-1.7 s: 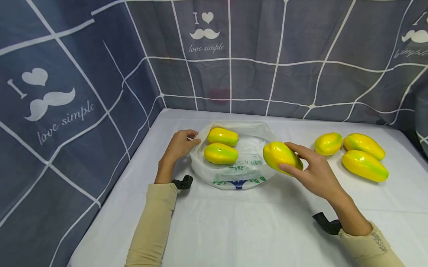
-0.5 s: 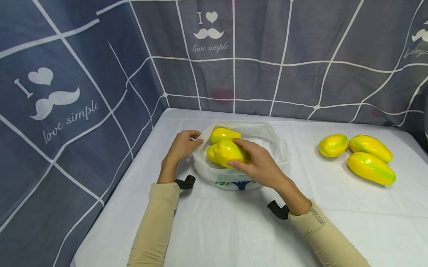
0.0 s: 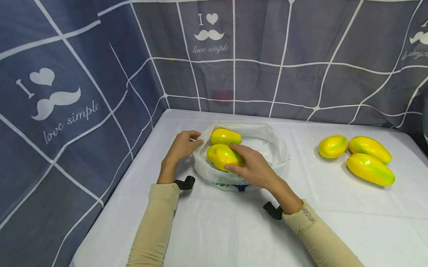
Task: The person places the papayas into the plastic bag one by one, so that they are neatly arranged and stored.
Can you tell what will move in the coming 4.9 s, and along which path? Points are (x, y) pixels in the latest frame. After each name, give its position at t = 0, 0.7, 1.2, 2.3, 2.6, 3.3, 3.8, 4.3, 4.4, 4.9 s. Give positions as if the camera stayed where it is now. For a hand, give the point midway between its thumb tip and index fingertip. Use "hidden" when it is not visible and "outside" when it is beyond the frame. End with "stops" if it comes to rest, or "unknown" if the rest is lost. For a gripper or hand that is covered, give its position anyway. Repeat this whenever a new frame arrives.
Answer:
yellow-green papaya: (228, 159) (223, 164) (219, 165) stops
right hand: (225, 157) (219, 163) (213, 165) (214, 168) (214, 168) (218, 167) (237, 165) (261, 164) (265, 165) (288, 167)

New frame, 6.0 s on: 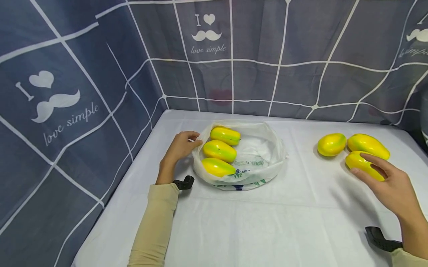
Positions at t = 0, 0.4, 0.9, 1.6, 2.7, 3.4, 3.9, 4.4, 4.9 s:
right hand: (361, 162) (377, 162) (386, 161) (375, 161) stops

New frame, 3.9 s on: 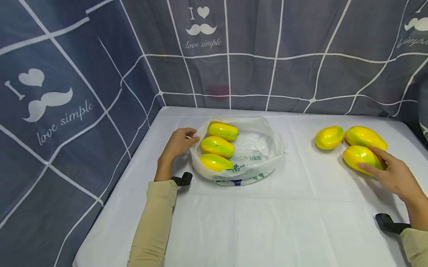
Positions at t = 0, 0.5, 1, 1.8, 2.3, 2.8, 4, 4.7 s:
yellow-green papaya: (365, 162) (365, 161) (365, 162) (355, 155) (330, 144) (303, 144) (254, 137) (251, 138)
right hand: (372, 155) (371, 155) (371, 155) (359, 148) (333, 141) (303, 141) (251, 135) (248, 135)

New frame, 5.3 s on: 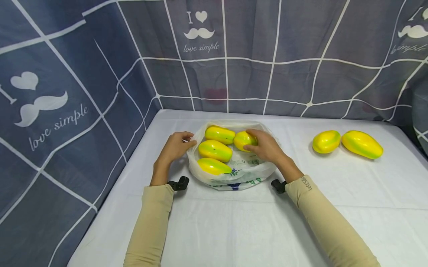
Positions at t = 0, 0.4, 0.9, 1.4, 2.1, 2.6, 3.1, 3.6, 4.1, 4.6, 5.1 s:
yellow-green papaya: (326, 142) (326, 142) (326, 142) (326, 142) (326, 142) (326, 142) (325, 142) (326, 145) (327, 147) (327, 148) (330, 151)
right hand: (245, 139) (244, 139) (251, 133) (278, 134) (308, 143) (322, 139) (322, 141) (325, 144) (327, 144) stops

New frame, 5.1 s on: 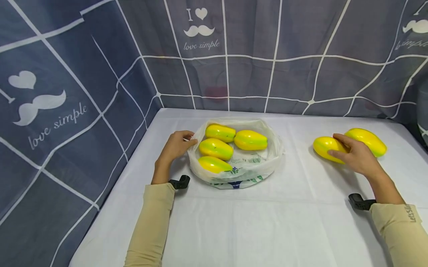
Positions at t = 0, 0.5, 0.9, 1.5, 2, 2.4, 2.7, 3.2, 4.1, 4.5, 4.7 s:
yellow-green papaya: (332, 150) (333, 151) (334, 152) (335, 152) (329, 152) (318, 149) (309, 146) (286, 143) (249, 150) (249, 153) (249, 153)
right hand: (332, 143) (331, 145) (334, 146) (336, 146) (331, 146) (320, 144) (310, 142) (287, 140) (248, 148) (247, 152) (247, 153)

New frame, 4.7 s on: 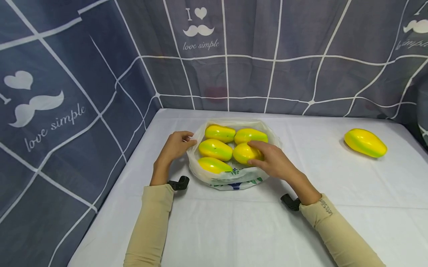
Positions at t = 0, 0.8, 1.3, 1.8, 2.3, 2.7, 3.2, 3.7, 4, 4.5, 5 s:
right hand: (247, 154) (247, 153) (246, 152) (267, 148) (308, 153) (340, 152) (365, 142) (367, 137) (368, 139) stops

